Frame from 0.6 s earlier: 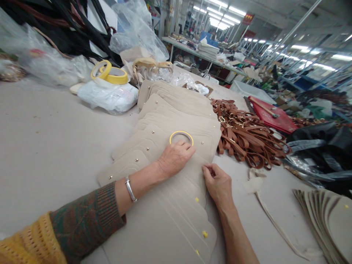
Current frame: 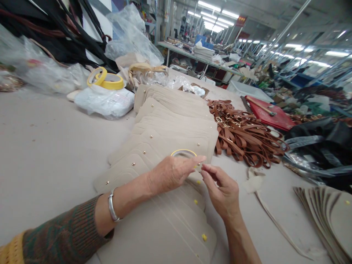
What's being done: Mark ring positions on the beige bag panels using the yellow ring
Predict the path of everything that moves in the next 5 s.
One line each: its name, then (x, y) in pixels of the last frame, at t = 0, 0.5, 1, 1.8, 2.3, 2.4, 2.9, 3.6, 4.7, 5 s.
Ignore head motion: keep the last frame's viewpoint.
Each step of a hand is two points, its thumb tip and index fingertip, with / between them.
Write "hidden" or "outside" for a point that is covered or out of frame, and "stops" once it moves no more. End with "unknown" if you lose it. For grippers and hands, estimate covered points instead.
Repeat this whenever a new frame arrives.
left hand: (194, 170)/(203, 160) (193, 173)/(191, 174) (193, 169)/(192, 171) (187, 171)/(186, 172) (186, 170)/(186, 171) (184, 171)/(185, 172) (184, 170)/(186, 173) (194, 176)/(201, 175) (188, 172)/(187, 173) (187, 168)/(186, 169)
right hand: (204, 174)/(202, 167) (202, 176)/(198, 173) (204, 165)/(204, 167) (201, 164)/(204, 164) (199, 164)/(198, 166) (199, 165)/(198, 167) (203, 186)/(199, 187) (205, 178)/(198, 179) (200, 161)/(199, 164) (204, 162)/(206, 162)

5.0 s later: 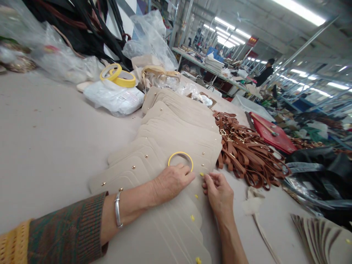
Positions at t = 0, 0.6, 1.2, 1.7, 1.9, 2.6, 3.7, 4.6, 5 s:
thin yellow tape ring: (180, 164) (177, 152) (185, 173) (188, 174) (187, 173) (180, 166) (181, 168) (188, 167) (189, 162)
left hand: (188, 179)/(187, 180) (183, 164)/(185, 165) (197, 187)/(206, 176) (196, 187)/(195, 189) (198, 185)/(195, 189) (186, 180)/(187, 182) (187, 183)/(188, 185) (199, 184)/(200, 179) (201, 174)/(197, 177)
right hand: (206, 175)/(207, 174) (201, 182)/(199, 183) (206, 190)/(204, 182) (204, 191)/(200, 191) (203, 188)/(200, 189) (205, 180)/(203, 183) (198, 184)/(196, 187) (205, 184)/(199, 183) (205, 175)/(203, 178)

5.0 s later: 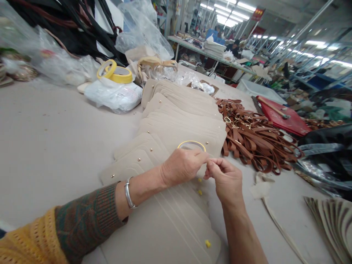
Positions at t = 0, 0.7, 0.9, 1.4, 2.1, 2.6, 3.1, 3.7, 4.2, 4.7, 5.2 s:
thin yellow tape ring: (191, 151) (184, 154) (184, 153) (183, 153) (186, 146) (190, 154) (190, 155) (184, 149) (184, 151) (184, 152) (183, 154)
left hand: (203, 161)/(201, 164) (195, 167)/(193, 169) (193, 168)/(192, 169) (192, 167)/(192, 169) (193, 156)/(198, 155) (201, 169)/(204, 165) (203, 167)/(199, 170) (193, 163)/(192, 163) (193, 163)/(192, 165) stops
right hand: (208, 162)/(206, 165) (205, 160)/(204, 162) (205, 160)/(203, 161) (205, 161)/(203, 161) (206, 172)/(203, 170) (207, 171)/(200, 167) (205, 165)/(203, 166) (205, 164)/(203, 167) (202, 166)/(200, 166) (208, 164)/(209, 161) (201, 167)/(200, 169)

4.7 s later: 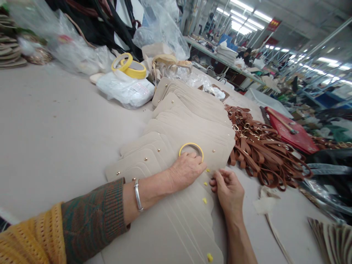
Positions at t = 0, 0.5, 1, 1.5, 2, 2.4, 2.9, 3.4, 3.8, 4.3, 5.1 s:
thin yellow tape ring: (191, 155) (191, 158) (198, 159) (201, 160) (193, 155) (192, 157) (191, 156) (191, 157) (193, 150) (201, 165) (207, 164)
left hand: (199, 168)/(199, 169) (198, 171)/(200, 172) (209, 174)/(216, 162) (207, 172)/(206, 177) (201, 172)/(200, 173) (200, 173)/(200, 173) (199, 172)/(199, 173) (199, 167)/(201, 171) (199, 165)/(199, 166) (212, 181)/(220, 170) (216, 179)/(212, 182)
right hand: (216, 172)/(216, 168) (208, 174)/(205, 175) (216, 177)/(213, 170) (219, 179)/(212, 177) (218, 167)/(215, 169) (214, 163)/(211, 165) (215, 166)/(213, 166) (212, 167)/(209, 169) (207, 184)/(204, 189) (220, 184)/(217, 177) (224, 177)/(223, 181)

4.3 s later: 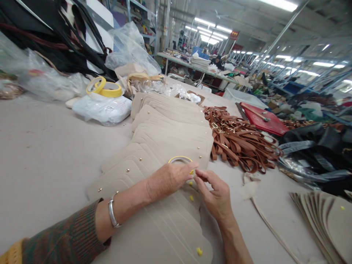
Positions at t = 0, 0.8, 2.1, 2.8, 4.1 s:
left hand: (192, 177)/(197, 166) (195, 175)/(192, 178) (185, 174)/(185, 175) (192, 178)/(199, 166) (186, 175)/(186, 176)
right hand: (199, 179)/(196, 173) (205, 171)/(205, 176) (197, 176)/(195, 178) (200, 178)/(198, 172) (197, 169)/(198, 172)

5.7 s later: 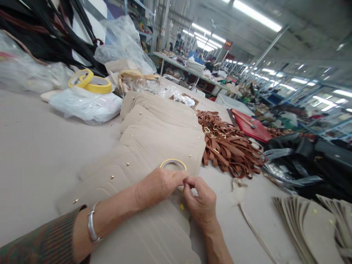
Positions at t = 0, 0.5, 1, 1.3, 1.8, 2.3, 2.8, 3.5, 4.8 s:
thin yellow tape ring: (173, 169) (176, 170) (169, 163) (168, 164) (168, 165) (172, 166) (171, 166) (168, 160) (173, 165)
left hand: (183, 184)/(186, 182) (183, 180)/(183, 184) (177, 178)/(176, 179) (176, 177)/(176, 178) (176, 177)/(176, 178) (182, 180)/(189, 171) (179, 178)/(178, 180) (176, 174)/(176, 175) (180, 175)/(185, 173)
right hand: (190, 184)/(185, 185) (193, 174)/(193, 178) (187, 175)/(185, 177) (189, 173)/(193, 170) (188, 173)/(187, 174) (193, 181)/(191, 175) (188, 180)/(184, 179) (190, 166)/(189, 167) (187, 181)/(183, 181)

